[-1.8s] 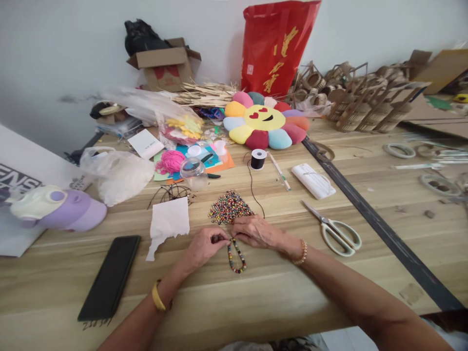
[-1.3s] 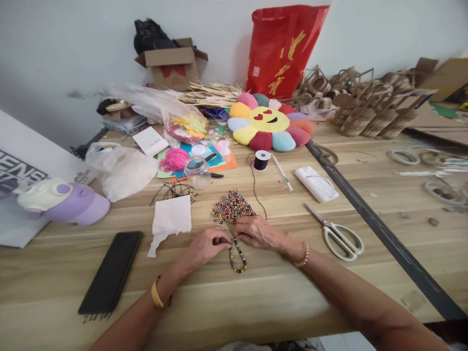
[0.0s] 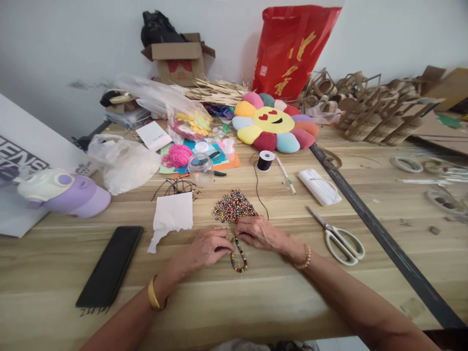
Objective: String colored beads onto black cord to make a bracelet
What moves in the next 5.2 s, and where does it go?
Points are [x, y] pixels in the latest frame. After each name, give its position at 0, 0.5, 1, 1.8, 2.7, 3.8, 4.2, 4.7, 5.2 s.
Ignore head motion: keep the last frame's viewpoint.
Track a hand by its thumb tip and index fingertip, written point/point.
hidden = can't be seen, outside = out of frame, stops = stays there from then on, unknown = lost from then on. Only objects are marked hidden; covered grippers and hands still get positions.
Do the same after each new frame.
left hand: [232, 249]/[234, 253] [232, 255]/[236, 260] [232, 255]/[235, 261] [233, 262]/[236, 268] [240, 272]/[239, 273] [243, 272]/[237, 271] [245, 273]/[240, 274] [236, 278]/[239, 281] [230, 278]/[236, 280]

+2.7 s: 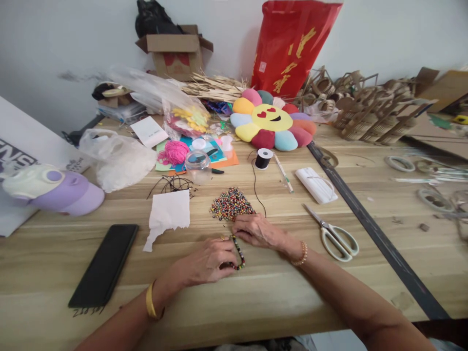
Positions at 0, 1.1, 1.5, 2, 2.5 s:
left hand: [237, 270]/[236, 271] [240, 269]/[235, 268] [242, 270]/[237, 272] [233, 276]/[237, 279] [227, 276]/[233, 278]

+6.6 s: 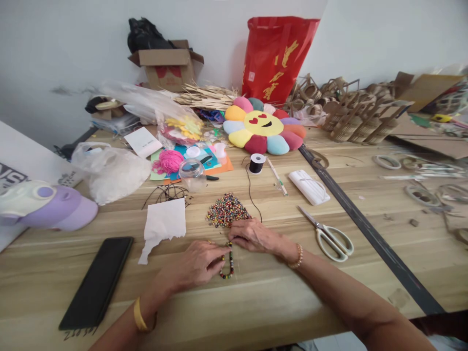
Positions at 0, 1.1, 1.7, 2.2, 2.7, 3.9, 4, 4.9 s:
left hand: [221, 262]/[230, 255] [229, 244]/[229, 247] [230, 244]/[231, 245] [226, 240]/[228, 242] [225, 240]/[228, 242] [224, 237]/[225, 240] [224, 238]/[225, 240] [222, 232]/[223, 236]
right hand: [233, 239]/[234, 244] [234, 242]/[232, 244] [244, 243]/[242, 247] [226, 243]/[231, 238] [224, 243]/[230, 240] [222, 246]/[227, 240] [222, 243]/[228, 241] [223, 240]/[228, 240]

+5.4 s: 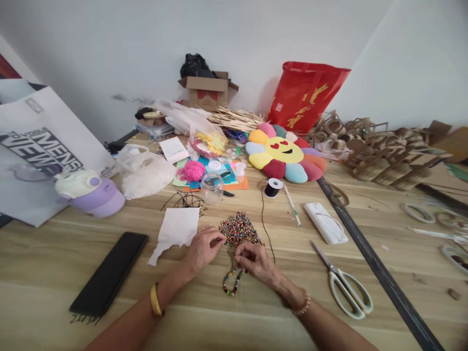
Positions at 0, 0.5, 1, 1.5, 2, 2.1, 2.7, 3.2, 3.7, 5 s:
left hand: [222, 240]/[225, 243] [226, 244]/[227, 248] [226, 245]/[227, 248] [222, 245]/[226, 248] [221, 244]/[224, 250] [221, 245]/[223, 251] [229, 249]/[231, 250] [232, 253]/[233, 253] [233, 256]/[233, 255] [234, 258]/[234, 258]

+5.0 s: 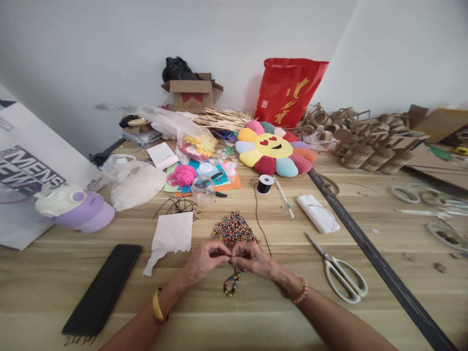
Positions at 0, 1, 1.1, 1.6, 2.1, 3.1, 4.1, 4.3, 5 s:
left hand: [230, 259]/[230, 259] [231, 263]/[228, 266] [231, 261]/[228, 264] [231, 259]/[227, 262] [232, 259]/[229, 262] [220, 239]/[221, 243] [222, 242]/[226, 245] [223, 244]/[225, 245] [228, 253]/[227, 252]
right hand: [229, 262]/[235, 264] [231, 271]/[234, 267] [231, 272]/[234, 267] [230, 272]/[233, 269] [230, 265]/[233, 265] [230, 261]/[234, 262] [230, 258]/[235, 258] stops

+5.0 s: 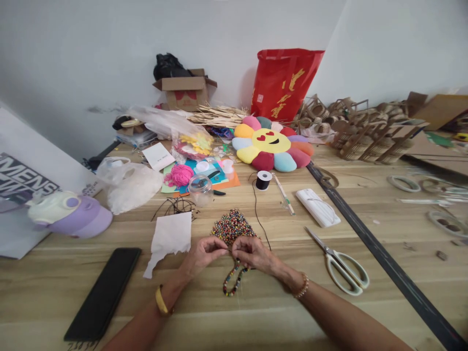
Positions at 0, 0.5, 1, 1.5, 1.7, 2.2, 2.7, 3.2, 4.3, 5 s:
left hand: [228, 252]/[227, 251] [228, 254]/[227, 253] [228, 255]/[228, 254] [229, 256]/[229, 255] [229, 256]/[229, 255] [228, 257]/[229, 256] [229, 257]/[227, 259] [232, 254]/[229, 258] [233, 259]/[234, 262] [231, 260]/[231, 263]
right hand: [231, 255]/[235, 257] [232, 257]/[235, 259] [234, 258]/[235, 259] [235, 258]/[235, 259] [235, 259]/[235, 260] [232, 259]/[234, 260] [229, 260]/[234, 258] [231, 258]/[233, 257] [230, 255]/[236, 255] [257, 268]/[255, 274]

